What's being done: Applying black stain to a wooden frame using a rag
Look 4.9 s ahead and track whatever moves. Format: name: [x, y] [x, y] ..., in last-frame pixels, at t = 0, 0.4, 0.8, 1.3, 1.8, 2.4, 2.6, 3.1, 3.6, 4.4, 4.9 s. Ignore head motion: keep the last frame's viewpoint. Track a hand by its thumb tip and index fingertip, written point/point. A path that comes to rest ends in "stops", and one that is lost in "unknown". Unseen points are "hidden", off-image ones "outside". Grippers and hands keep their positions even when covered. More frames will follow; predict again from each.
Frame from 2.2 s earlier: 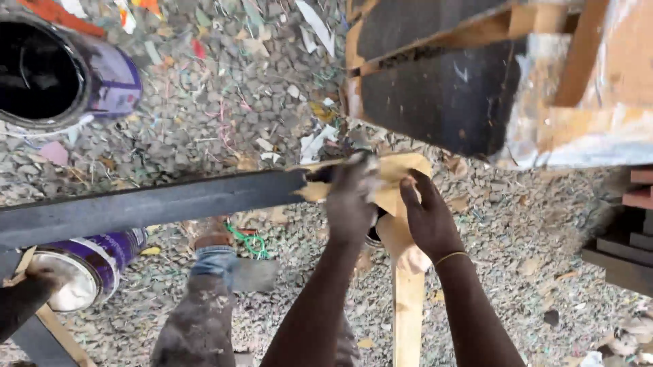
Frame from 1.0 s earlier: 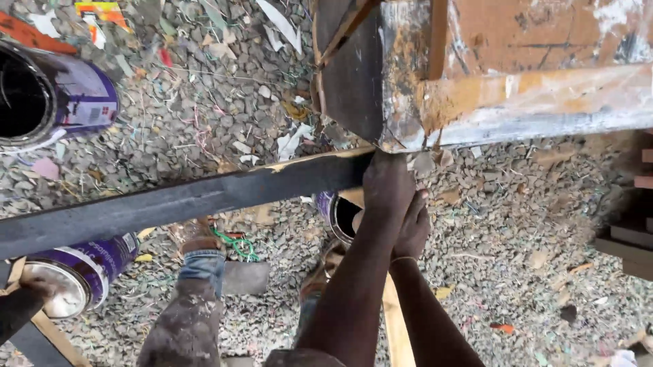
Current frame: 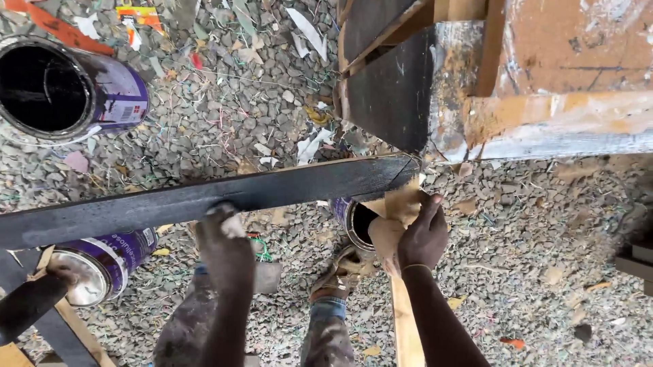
stained white rag: [229, 220] [302, 171] [334, 142] [94, 191] [108, 216] [66, 164] [37, 73] [5, 67] outside outside outside
paint-splattered slatted wooden box: [485, 73] [485, 73] [485, 73] [485, 73] [485, 73] [485, 73] [485, 73] [485, 73] [485, 73] outside outside
left hand: [240, 241]/[234, 217] [287, 186]/[296, 152] [329, 154]/[317, 152] [119, 183]/[109, 187] [115, 224]/[111, 202] [75, 162]/[57, 147] [50, 93]/[31, 69] [19, 82]/[28, 103] outside unknown
right hand: [437, 199]/[414, 194] [431, 198]/[416, 196] [422, 190]/[412, 187] [412, 189]/[406, 191] [406, 190]/[399, 192] [390, 177]/[388, 189] [386, 186]/[386, 188] [388, 195]/[394, 188] [628, 168]/[530, 149] unknown

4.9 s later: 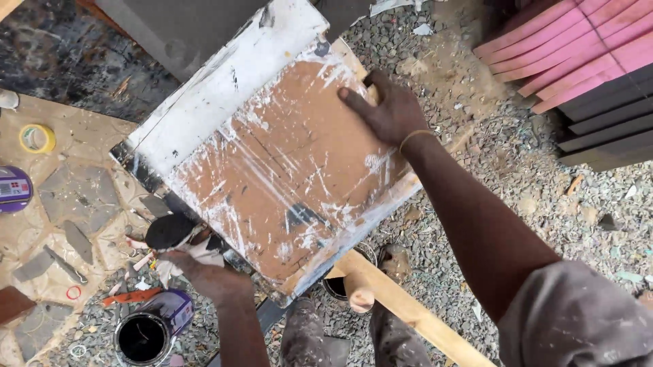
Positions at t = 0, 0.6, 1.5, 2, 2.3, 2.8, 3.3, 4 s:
stained white rag: [184, 247] [368, 105] [302, 225] [262, 278] [316, 219] [295, 242] [325, 214] [286, 240]
paint-splattered slatted wooden box: [276, 158] [454, 133] [459, 144] stops
left hand: [251, 274]/[197, 275] [410, 112]/[333, 119] [312, 219]/[297, 224] [268, 270]/[258, 274] [334, 221]/[327, 217] [298, 248]/[293, 243] [328, 225]/[321, 221] [292, 246]/[284, 247]
right hand: [344, 90]/[366, 84] outside/[645, 119] unknown

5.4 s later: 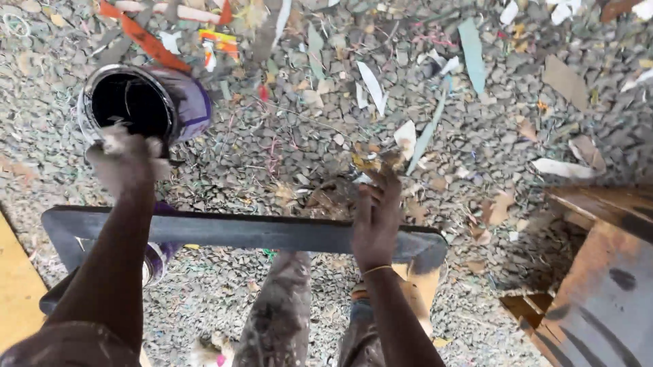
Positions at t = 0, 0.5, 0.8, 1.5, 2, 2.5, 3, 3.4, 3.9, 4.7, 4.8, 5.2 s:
stained white rag: [133, 146] [144, 134] [208, 141] [392, 110] [406, 113] [431, 214] [432, 276] [443, 296] [382, 262] [402, 293] [373, 313] [423, 115]
open purple can of black stain: [143, 107] [140, 103] [210, 101] [406, 116] [388, 108] stops
left hand: [140, 139]/[112, 144] [141, 123]/[155, 124] [198, 147]/[214, 135] [410, 100]/[365, 98] [395, 122]/[407, 106] [447, 222]/[432, 220] [423, 276]/[433, 279] [444, 286]/[449, 284] [362, 269]/[393, 257] [400, 305]/[396, 299] [374, 301]/[377, 291] [411, 129]/[425, 109]
right hand: [367, 186]/[384, 165] [314, 188]/[332, 171] [353, 203]/[351, 192] [427, 243]/[417, 228] [468, 265]/[467, 251] [474, 335]/[470, 319] [477, 330]/[466, 313] [479, 330]/[468, 315] [483, 333]/[469, 313] [487, 337]/[474, 317] [489, 338]/[475, 317] [482, 332]/[470, 313]

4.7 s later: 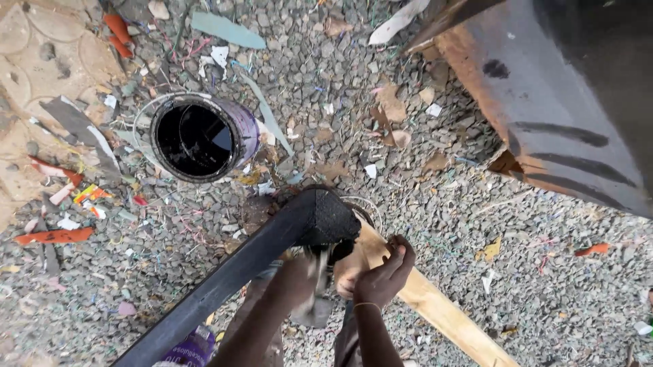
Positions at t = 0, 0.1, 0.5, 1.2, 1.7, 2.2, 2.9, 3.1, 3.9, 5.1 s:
stained white rag: [321, 270] [306, 308] [199, 129] [292, 178] [360, 228] [373, 261] [377, 275] [355, 219] [373, 250] [325, 251]
left hand: [322, 283]/[323, 278] [295, 299]/[300, 285] [202, 146]/[197, 123] [314, 175]/[287, 168] [386, 222]/[351, 203] [372, 256]/[371, 243] [395, 263]/[376, 258] [394, 213]/[340, 209] [380, 254]/[381, 236] [332, 247]/[320, 240]
right hand: [401, 253]/[393, 239] [402, 253]/[394, 239] [398, 251]/[390, 238] [406, 251]/[398, 239] [424, 265]/[411, 249] [368, 281]/[355, 269] [355, 282]/[361, 278] [348, 277]/[347, 271] [326, 272]/[332, 254] [402, 282]/[396, 270]

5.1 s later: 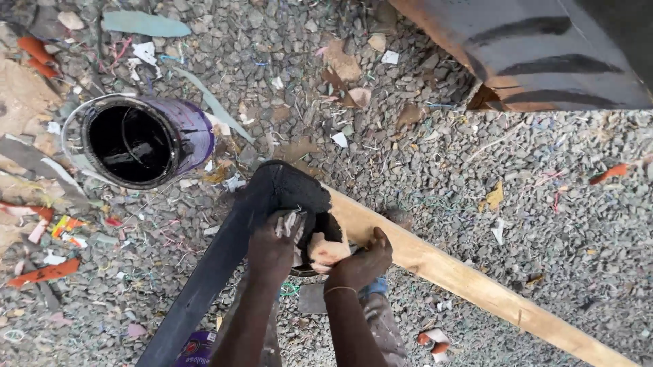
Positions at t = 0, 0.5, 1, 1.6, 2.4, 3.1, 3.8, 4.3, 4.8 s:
stained white rag: [293, 229] [314, 239] [301, 247] [290, 235] [295, 255] [302, 228] [328, 225] [301, 248] [341, 256]
left hand: [298, 223]/[288, 220] [307, 236]/[314, 221] [304, 242]/[301, 242] [299, 234]/[292, 226] [305, 254]/[311, 252] [299, 237]/[301, 231] [340, 240]/[329, 225] [308, 259]/[308, 259] [341, 280]/[336, 254]
right hand: [381, 245]/[376, 235] [377, 246]/[377, 237] [374, 247]/[376, 235] [366, 241]/[363, 233] [375, 239]/[378, 232] [382, 235]/[359, 245] [404, 235]/[369, 235] [399, 231]/[369, 234] [392, 233]/[364, 235]

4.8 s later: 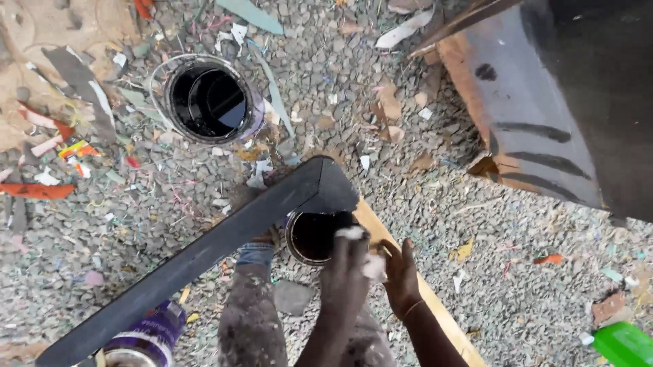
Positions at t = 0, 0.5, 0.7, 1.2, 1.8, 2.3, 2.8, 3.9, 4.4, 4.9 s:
stained white rag: [362, 250] [349, 261] [376, 256] [180, 139] [246, 102] [373, 146] [499, 224] [451, 215] [455, 235] [482, 221]
open purple can of black stain: [212, 100] [212, 100] [212, 100] [212, 100] [224, 91] [363, 105] [479, 199] [468, 216] stops
left hand: [354, 270]/[361, 246] [355, 282]/[361, 260] [385, 284]/[381, 259] [183, 152]/[172, 125] [249, 84]/[241, 103] [392, 140]/[365, 138] [520, 227]/[487, 221] [457, 212]/[453, 202] [470, 239]/[441, 224] [493, 222]/[475, 231]
right hand: [408, 243]/[376, 242] [407, 241]/[379, 240] [408, 242]/[378, 245] [376, 174]/[384, 177] [277, 108]/[291, 107] [402, 198]/[410, 195] [461, 250]/[457, 243] [475, 285]/[473, 276] [497, 275]/[510, 270] [474, 284]/[478, 268]

